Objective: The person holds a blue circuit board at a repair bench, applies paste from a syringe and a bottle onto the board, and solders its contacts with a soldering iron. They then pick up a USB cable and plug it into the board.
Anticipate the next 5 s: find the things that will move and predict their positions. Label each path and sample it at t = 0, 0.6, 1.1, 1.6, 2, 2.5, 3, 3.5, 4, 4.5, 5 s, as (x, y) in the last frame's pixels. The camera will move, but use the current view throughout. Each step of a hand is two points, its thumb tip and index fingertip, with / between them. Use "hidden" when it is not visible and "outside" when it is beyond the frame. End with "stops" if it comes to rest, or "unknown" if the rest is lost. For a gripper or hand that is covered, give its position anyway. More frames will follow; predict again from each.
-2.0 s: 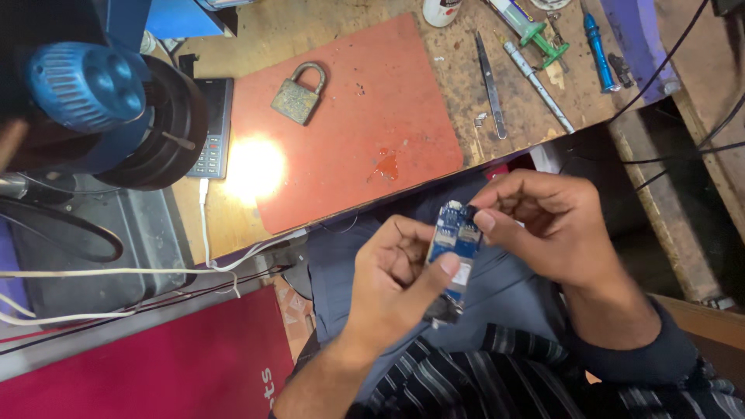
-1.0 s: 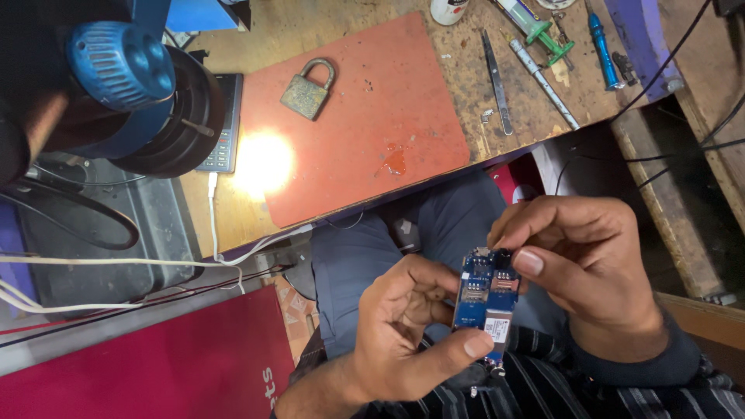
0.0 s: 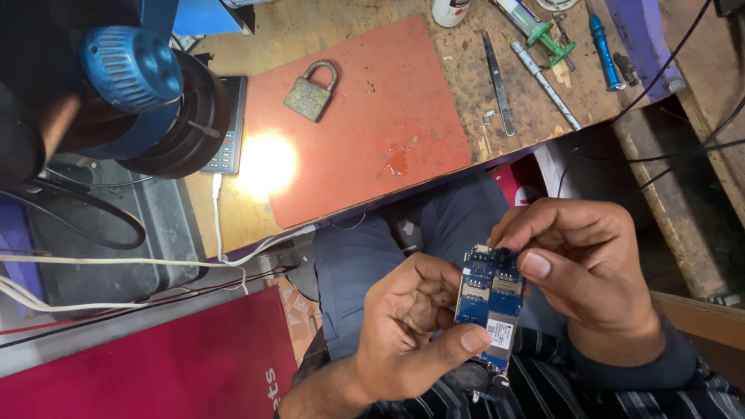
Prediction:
blue circuit board: (489, 311) (487, 306) (474, 258) (439, 212) (428, 210) (359, 188) (370, 204) (499, 400) (405, 218) (370, 178) (372, 175)
black USB cable: (625, 109) (625, 109) (625, 109) (625, 109) (625, 109) (628, 111) (627, 113) (622, 115) (620, 118) (624, 130) (599, 159)
left hand: (478, 336)/(467, 289) (482, 335)/(467, 286) (465, 283)/(456, 245) (456, 235)/(423, 178) (443, 224)/(425, 181) (372, 204)/(342, 148) (385, 224)/(357, 159) (485, 401)/(498, 345) (417, 242)/(399, 173) (370, 201)/(365, 149) (380, 194)/(371, 145)
right hand: (531, 256)/(512, 249) (524, 247)/(508, 239) (506, 214)/(496, 205) (480, 187)/(474, 178) (503, 173)/(493, 183) (581, 176)/(587, 161) (558, 174)/(563, 183) (578, 170)/(613, 145) (568, 150)/(600, 131) (545, 159)/(564, 162) (516, 156)/(522, 145)

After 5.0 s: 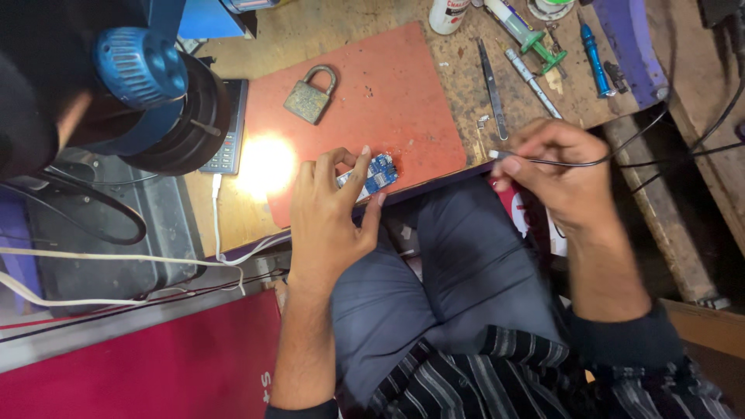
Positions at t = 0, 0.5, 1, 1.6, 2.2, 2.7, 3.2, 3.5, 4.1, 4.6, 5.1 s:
blue circuit board: (369, 178) (369, 184) (364, 189) (451, 307) (430, 384) (426, 388) (375, 188) (336, 233) (204, 168) (198, 176) (199, 179)
black USB cable: (588, 163) (550, 144) (558, 161) (553, 164) (549, 165) (553, 166) (575, 152) (539, 88) stops
white multi-head USB cable: (220, 258) (220, 258) (220, 258) (220, 258) (220, 258) (220, 258) (220, 258) (220, 258) (220, 258) (240, 253) (245, 253)
left hand: (377, 197)/(368, 149) (383, 206)/(366, 158) (383, 208)/(366, 163) (447, 331)/(448, 272) (456, 399)/(477, 371) (456, 406)/(456, 390) (395, 208)/(370, 163) (355, 243)/(325, 207) (224, 165)/(195, 166) (218, 155)/(192, 141) (217, 154)/(191, 144)
right hand: (509, 160)/(515, 150) (447, 146)/(438, 134) (452, 148)/(444, 139) (454, 149)/(447, 140) (456, 149)/(450, 138) (457, 150)/(450, 139) (491, 131)/(496, 121) (571, 119)/(505, 107) (422, 220)/(412, 186) (406, 226)/(396, 187) (415, 218)/(409, 182)

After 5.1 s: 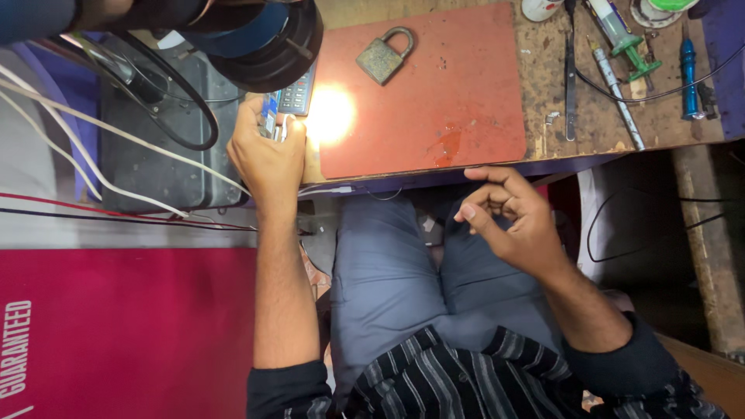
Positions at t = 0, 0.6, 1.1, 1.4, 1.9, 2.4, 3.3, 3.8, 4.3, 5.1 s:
blue circuit board: (269, 115) (277, 107) (286, 103) (298, 133) (265, 228) (286, 215) (237, 262) (230, 297) (362, 288) (366, 295)
white multi-head USB cable: (305, 191) (314, 191) (317, 193) (321, 198) (301, 196) (304, 198) (297, 197) (317, 258) (355, 181) (346, 186)
left hand: (291, 96)/(270, 80) (288, 87)/(261, 71) (291, 85)/(265, 71) (308, 126)/(283, 115) (287, 197)/(260, 199) (297, 176)/(263, 168) (250, 230)/(242, 217) (253, 265)/(228, 252) (395, 311)/(361, 256) (394, 313)/(365, 267)
right hand: (463, 203)/(464, 167) (464, 194)/(468, 159) (463, 197)/(466, 160) (457, 205)/(460, 167) (350, 233)/(350, 201) (325, 213)/(329, 172) (319, 154)/(312, 169) (394, 248)/(385, 252) (428, 283)/(423, 261) (424, 275)/(416, 257)

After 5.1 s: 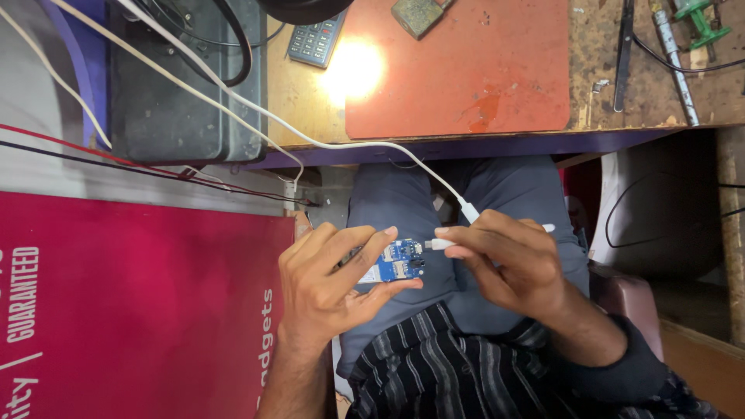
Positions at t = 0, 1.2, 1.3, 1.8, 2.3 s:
left hand: (417, 282)/(391, 233) (420, 280)/(397, 234) (421, 280)/(399, 235) (422, 279)/(400, 234) (424, 295)/(402, 237)

